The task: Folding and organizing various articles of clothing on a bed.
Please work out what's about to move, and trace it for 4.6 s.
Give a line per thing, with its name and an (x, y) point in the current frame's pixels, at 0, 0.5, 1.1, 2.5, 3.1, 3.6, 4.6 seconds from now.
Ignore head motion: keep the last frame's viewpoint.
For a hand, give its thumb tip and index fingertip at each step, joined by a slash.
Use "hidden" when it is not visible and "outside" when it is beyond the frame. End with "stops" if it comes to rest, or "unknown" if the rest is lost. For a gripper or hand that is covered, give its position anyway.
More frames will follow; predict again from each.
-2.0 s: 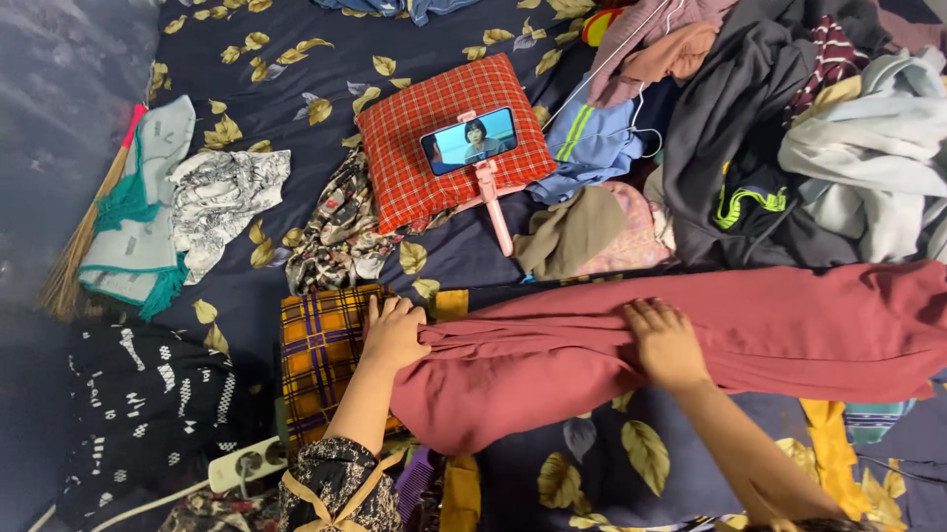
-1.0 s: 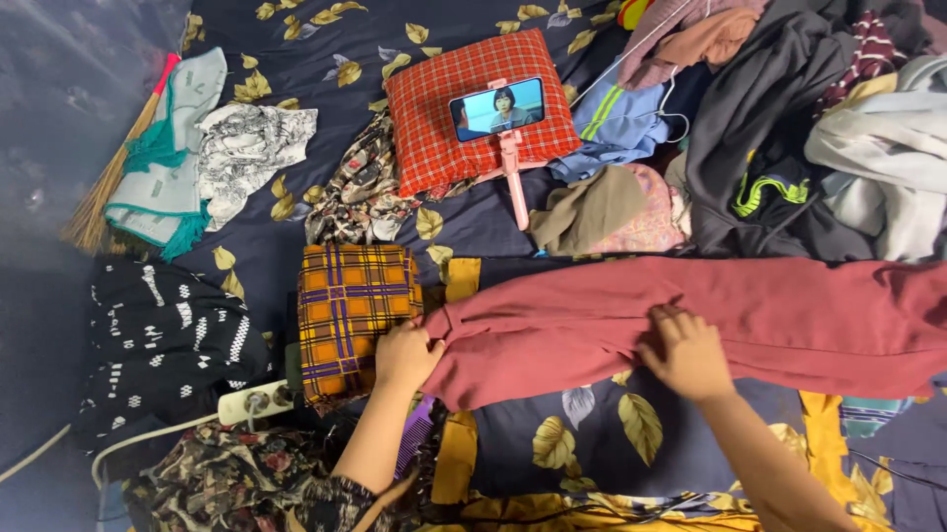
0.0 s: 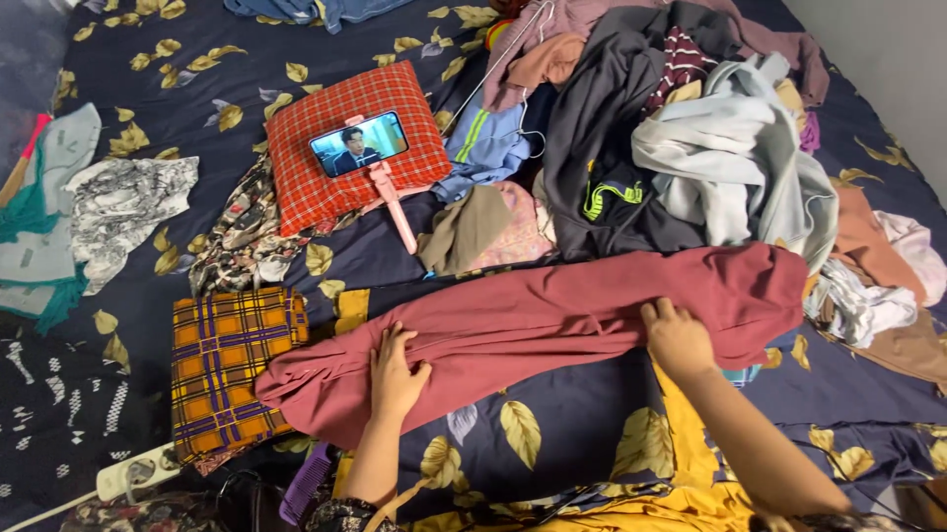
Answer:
dusty red garment: (547, 322) (541, 325) (539, 325) (552, 325) (453, 308) (451, 299) (578, 334)
left hand: (426, 362)/(412, 331) (422, 354)/(411, 339) (414, 355)/(408, 336) (354, 404)/(371, 352) (233, 341)/(279, 286) (176, 336)/(218, 279) (368, 450)/(381, 401)
right hand: (656, 329)/(650, 309) (718, 333)/(706, 308) (747, 299)/(746, 268) (643, 361)/(643, 314) (593, 350)/(591, 311) (795, 302)/(783, 281) (781, 352)/(789, 321)

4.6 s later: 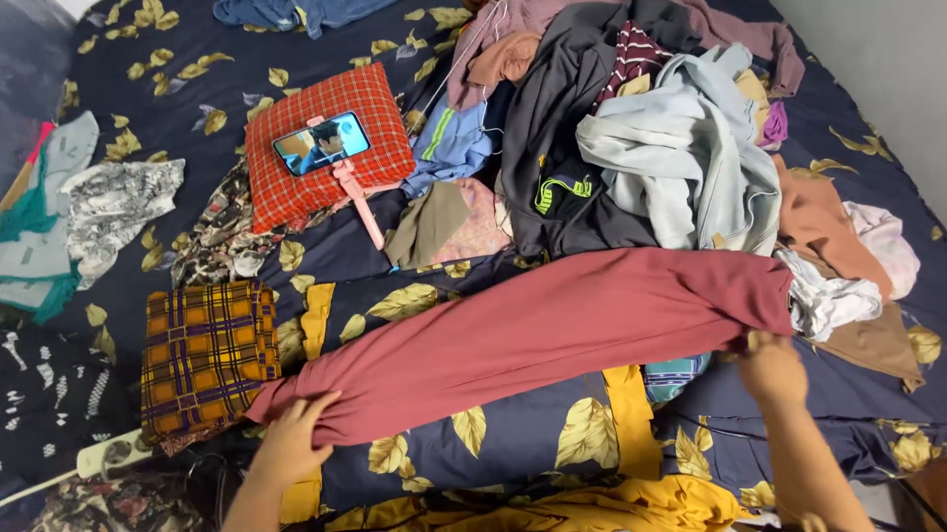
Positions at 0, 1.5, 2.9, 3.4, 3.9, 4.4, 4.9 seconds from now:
dusty red garment: (533, 332) (551, 328) (557, 327) (558, 329) (513, 338) (528, 330) (520, 328)
left hand: (321, 441)/(337, 394) (401, 342)/(382, 322) (387, 388)/(378, 352) (330, 397)/(324, 387) (318, 397)/(315, 381) (332, 392)/(317, 374) (331, 395)/(316, 390)
right hand: (742, 353)/(751, 322) (754, 226)/(751, 223) (663, 279)/(663, 247) (474, 361)/(474, 321) (474, 354)/(452, 325) (492, 375)/(470, 339) (489, 375)/(470, 336)

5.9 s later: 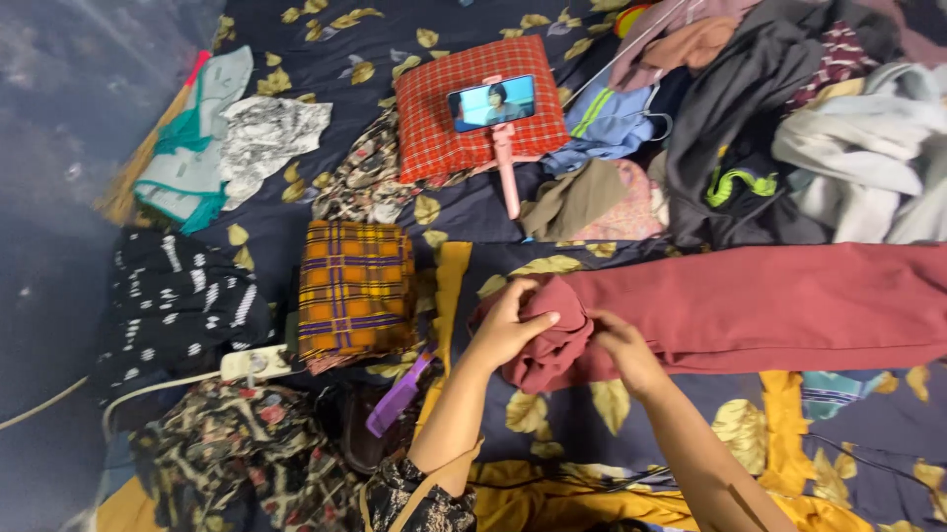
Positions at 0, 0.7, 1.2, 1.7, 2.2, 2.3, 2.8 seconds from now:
dusty red garment: (725, 310) (781, 311) (780, 310) (682, 340) (643, 342) stops
left hand: (556, 316)/(542, 287) (574, 300)/(571, 290) (599, 316)/(576, 314) (494, 335)/(470, 320) (508, 341)/(501, 303) (519, 341)/(513, 304) (520, 340)/(514, 306)
right hand: (590, 342)/(575, 316) (711, 301)/(704, 302) (682, 304)/(707, 269) (603, 316)/(608, 299) (611, 304)/(617, 298) (570, 316)/(580, 295) (539, 339)/(543, 305)

